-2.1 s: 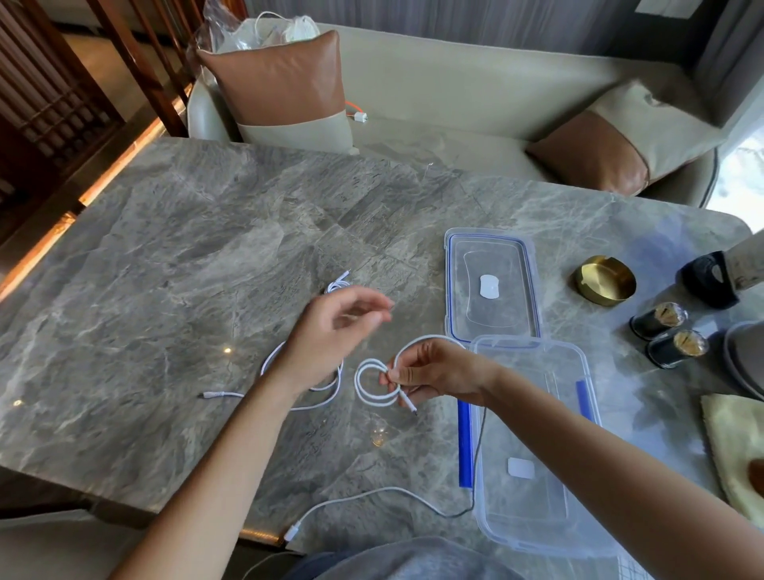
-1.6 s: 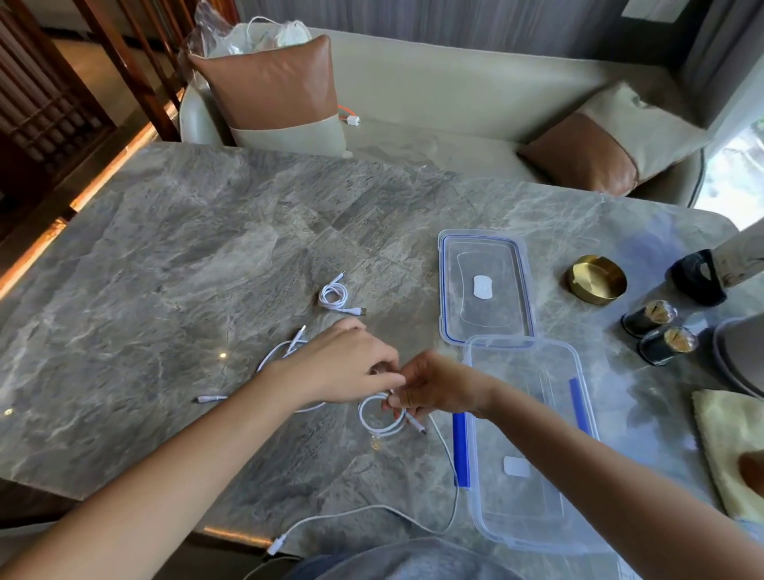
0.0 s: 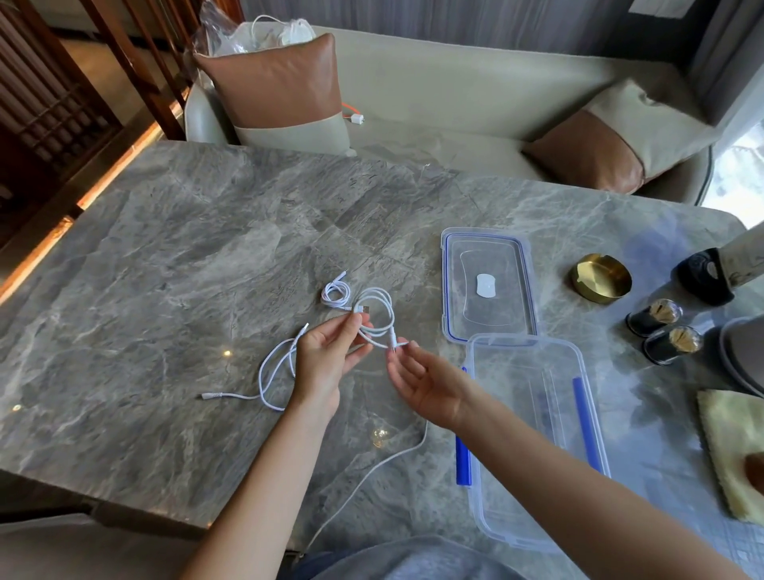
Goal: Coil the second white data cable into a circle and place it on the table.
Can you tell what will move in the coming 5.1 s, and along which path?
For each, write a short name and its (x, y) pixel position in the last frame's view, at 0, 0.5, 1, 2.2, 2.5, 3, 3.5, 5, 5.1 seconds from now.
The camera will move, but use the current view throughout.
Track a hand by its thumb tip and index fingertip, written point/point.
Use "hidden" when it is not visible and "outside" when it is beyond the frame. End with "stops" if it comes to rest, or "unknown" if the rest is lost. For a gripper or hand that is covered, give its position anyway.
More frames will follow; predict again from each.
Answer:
white data cable: (375, 317) (371, 332) (363, 343) (385, 383) (397, 350) (384, 328) (388, 318) (377, 309) (374, 308)
left hand: (358, 316)/(366, 313) (351, 328)/(364, 331) (349, 331)/(360, 339) (418, 351)/(422, 340) (388, 340)/(382, 349) (367, 329)/(385, 333) (368, 319)/(382, 326) (354, 299)/(364, 312) (351, 298)/(361, 311)
right hand: (403, 343)/(394, 342) (393, 335)/(368, 341) (375, 344)/(368, 346) (395, 376)/(394, 382) (409, 351)/(407, 356) (394, 328)/(387, 331) (399, 318)/(389, 321) (371, 375)/(368, 385) (389, 360)/(388, 375)

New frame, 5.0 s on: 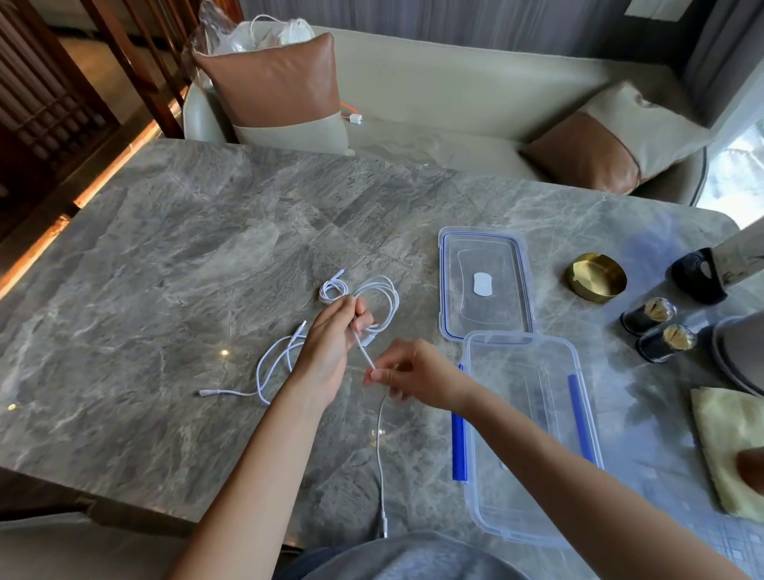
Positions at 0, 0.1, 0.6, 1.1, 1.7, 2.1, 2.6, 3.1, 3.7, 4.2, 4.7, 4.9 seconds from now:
white data cable: (375, 305) (372, 304) (377, 316) (380, 338) (388, 349) (390, 341) (388, 337) (373, 320) (383, 331) (371, 320) (372, 312) (379, 318)
left hand: (353, 295)/(362, 308) (349, 295)/(360, 307) (354, 307)/(366, 325) (365, 321)/(371, 344) (385, 339)/(381, 298) (387, 338)/(374, 339) (376, 342)/(379, 339) (365, 319)/(369, 327) (366, 325)/(375, 331) (351, 314)/(362, 317) (352, 310)/(364, 316) (362, 310)/(366, 325)
right hand: (369, 371)/(366, 381) (387, 356)/(386, 371) (408, 314)/(405, 310) (389, 338)/(390, 345) (399, 347)/(402, 354) (400, 339)/(402, 343) (398, 338)/(399, 345) (404, 316)/(408, 316) (418, 312)/(395, 317) (415, 310)/(392, 315) (393, 343)/(378, 369) (389, 343)/(386, 355)

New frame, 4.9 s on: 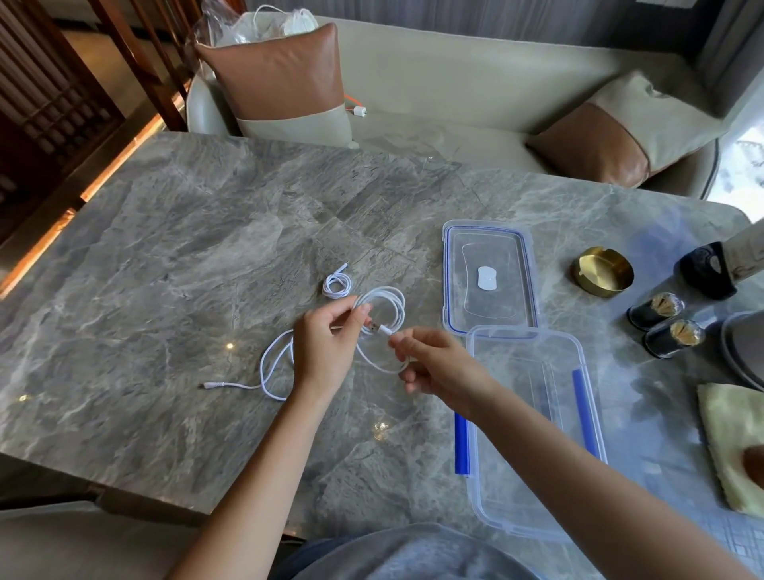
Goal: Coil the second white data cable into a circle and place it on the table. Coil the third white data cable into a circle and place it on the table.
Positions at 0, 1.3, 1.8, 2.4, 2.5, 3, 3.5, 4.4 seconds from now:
white data cable: (381, 312) (371, 337) (357, 330) (404, 356) (405, 359) (393, 363) (386, 341) (397, 295)
left hand: (365, 304)/(368, 319) (357, 323)/(362, 336) (343, 322)/(352, 332) (403, 344)/(411, 336) (405, 344)/(413, 337) (384, 346)/(394, 342) (376, 334)/(384, 339) (388, 305)/(381, 295)
right hand: (391, 337)/(388, 349) (440, 328)/(438, 331) (428, 334)/(410, 323) (411, 343)/(411, 321) (411, 349)/(402, 345) (410, 338)/(391, 340) (407, 302)/(422, 295) (408, 292)/(404, 286)

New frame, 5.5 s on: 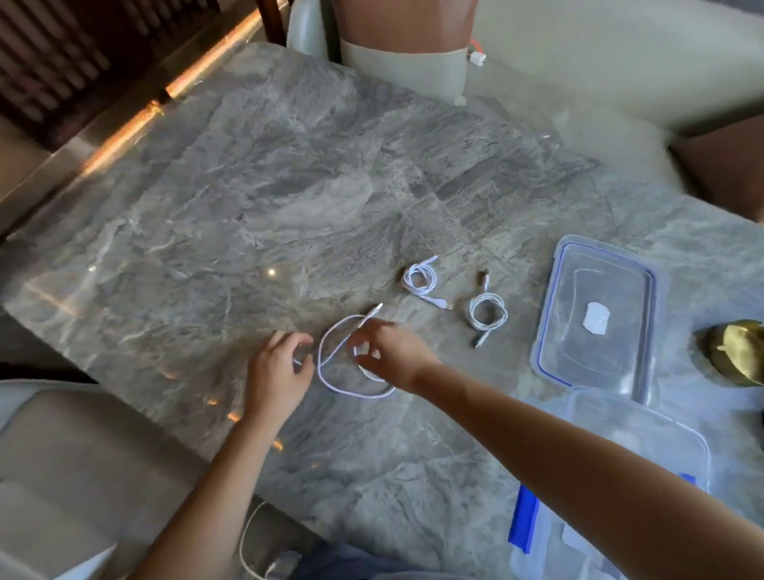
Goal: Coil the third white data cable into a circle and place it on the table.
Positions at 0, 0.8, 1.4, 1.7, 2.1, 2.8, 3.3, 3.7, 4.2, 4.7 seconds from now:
white data cable: (351, 359) (338, 354) (424, 378) (430, 391) (428, 388) (443, 411) (456, 426) (458, 417) (446, 424) (437, 417)
left hand: (306, 364)/(310, 347) (330, 362)/(337, 359) (439, 419)/(437, 412) (445, 407)/(446, 399) (399, 378)/(409, 387) (436, 429)/(443, 448) (448, 415)/(460, 418) (443, 409)/(455, 407) (451, 403)/(448, 397) (451, 409)/(460, 410)
right hand: (357, 357)/(348, 346) (346, 348)/(340, 346) (425, 373)/(415, 365) (443, 404)/(442, 397) (469, 435)/(471, 435) (460, 392)/(439, 390) (461, 413)/(461, 431) (477, 418)/(471, 438) (462, 434)/(444, 425) (449, 437)/(444, 426)

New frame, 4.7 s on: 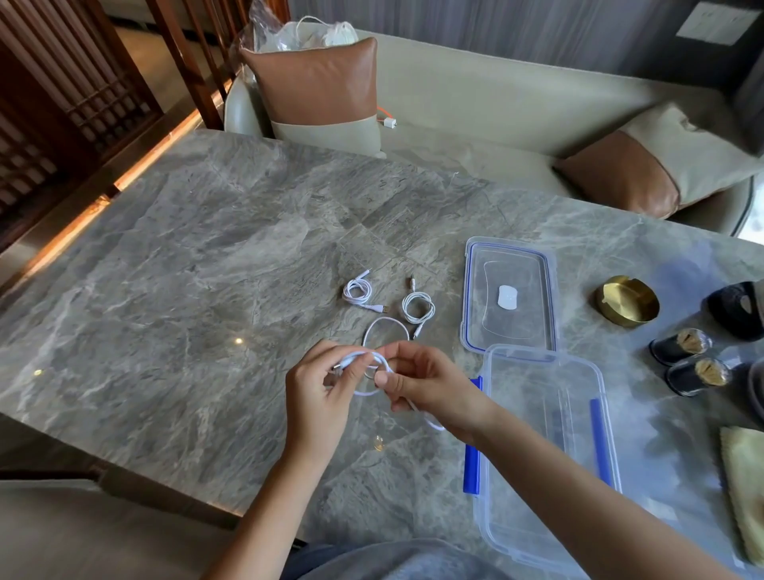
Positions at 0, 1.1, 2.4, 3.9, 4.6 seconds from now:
white data cable: (366, 370) (385, 366) (378, 362) (397, 338) (406, 379)
left hand: (370, 352)/(376, 351) (369, 368)/(358, 374) (366, 338)/(385, 361) (381, 334)/(396, 335) (410, 363)/(411, 387)
right hand: (372, 374)/(368, 367) (386, 357)/(397, 367) (390, 350)/(386, 360) (416, 338)/(402, 350) (410, 370)/(408, 378)

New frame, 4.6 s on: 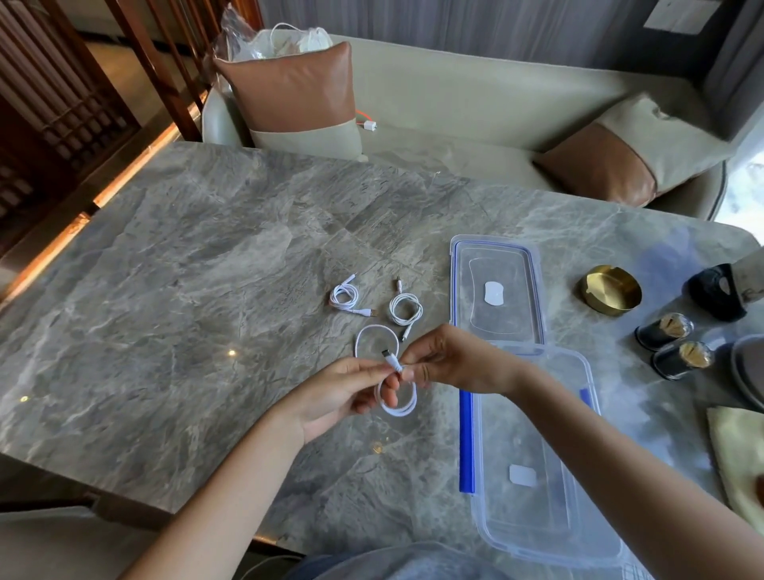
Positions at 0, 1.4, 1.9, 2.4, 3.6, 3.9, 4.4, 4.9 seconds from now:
white data cable: (394, 383) (394, 409) (385, 371) (387, 386) (383, 383) (377, 337) (383, 360) (379, 350)
left hand: (397, 367)/(399, 391) (396, 370)/(395, 398) (373, 343)/(381, 364) (374, 356)/(390, 380) (381, 347)/(381, 371) (351, 317)/(358, 333) (367, 341)/(380, 355) (361, 325)/(363, 346)
right hand: (398, 374)/(397, 382) (391, 377)/(393, 400) (395, 358)/(396, 372) (391, 362)/(406, 380) (391, 362)/(404, 380) (405, 330)/(382, 347) (394, 345)/(406, 364) (386, 340)/(401, 350)

